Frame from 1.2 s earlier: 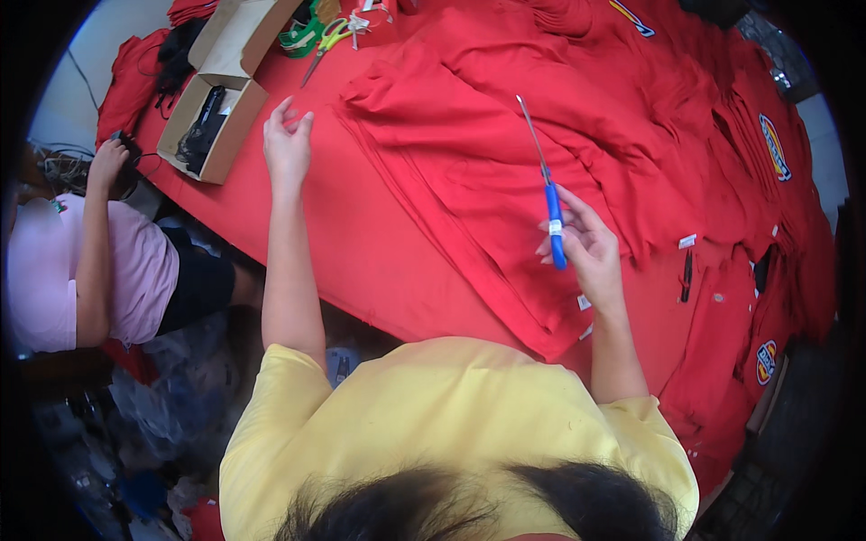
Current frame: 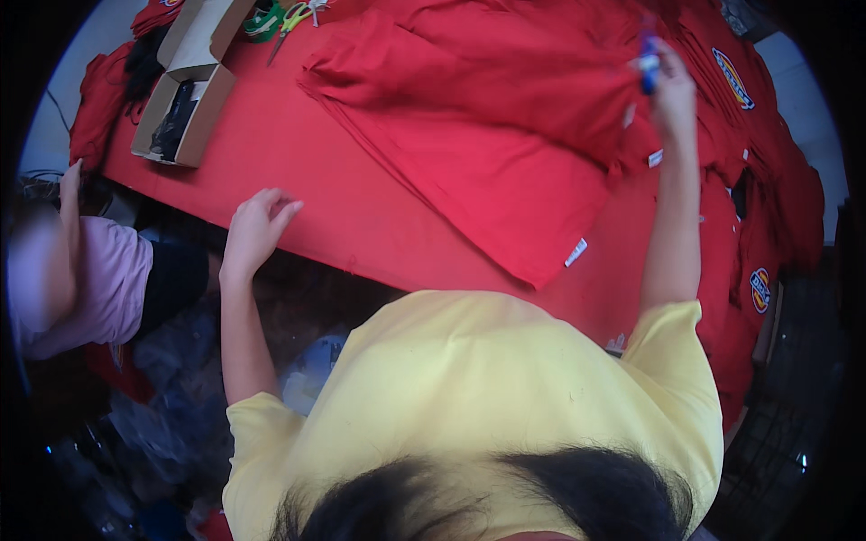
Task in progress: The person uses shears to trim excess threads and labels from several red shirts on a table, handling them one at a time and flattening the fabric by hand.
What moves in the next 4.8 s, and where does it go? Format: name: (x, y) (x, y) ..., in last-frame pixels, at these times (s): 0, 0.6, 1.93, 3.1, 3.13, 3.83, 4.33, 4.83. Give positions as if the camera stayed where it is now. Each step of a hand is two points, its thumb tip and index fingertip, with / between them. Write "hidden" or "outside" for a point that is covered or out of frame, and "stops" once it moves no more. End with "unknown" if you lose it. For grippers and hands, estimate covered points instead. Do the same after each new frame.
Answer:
blue-handled shears: (649, 57) (580, 210) (540, 244) (541, 237) (542, 240) (541, 253) (535, 252) (533, 203)
red shirt: (494, 84) (582, 98) stops
red shirt: (474, 183) (466, 157) (500, 144) (512, 142) (512, 142) (515, 149) (513, 151) (489, 153)
left hand: (300, 206)/(290, 201) (433, 172)/(408, 179) (503, 187)/(506, 170) (530, 215)/(524, 176) (531, 217)/(525, 176) (513, 220)/(505, 186) (506, 213)/(503, 184) (510, 249)/(508, 229)
right hand: (653, 78)/(654, 60) (580, 237)/(585, 204) (544, 281)/(553, 241) (555, 278)/(549, 239) (556, 279)/(547, 243) (556, 293)/(548, 254) (550, 290)/(546, 250) (533, 250)/(543, 201)

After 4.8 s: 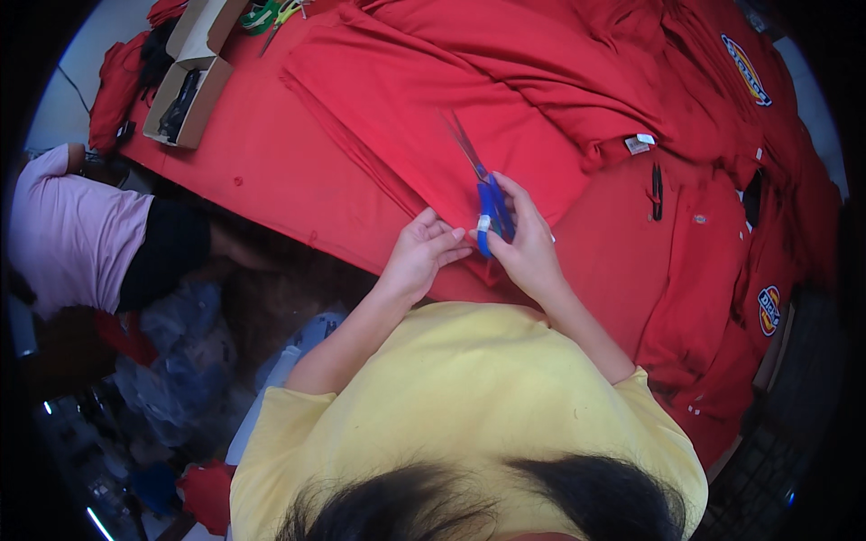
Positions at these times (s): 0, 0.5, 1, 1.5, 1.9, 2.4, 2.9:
blue-handled shears: (484, 183) (478, 193) (468, 206) (449, 193) (440, 184) (428, 168) (432, 163)
red shirt: (440, 133) (439, 135) (437, 131) (431, 128) (431, 124) (428, 116) (429, 114)
left hand: (459, 230)/(461, 210) (391, 153)/(404, 149) (405, 171)/(406, 149) (407, 171)/(401, 146) (414, 181)/(402, 139) (392, 150)/(385, 117) (395, 147)/(388, 113)
right hand: (483, 231)/(497, 181) (487, 234)/(489, 192) (485, 246)/(486, 200) (469, 228)/(468, 186) (462, 218)/(457, 179) (447, 209)/(447, 162) (453, 198)/(446, 166)

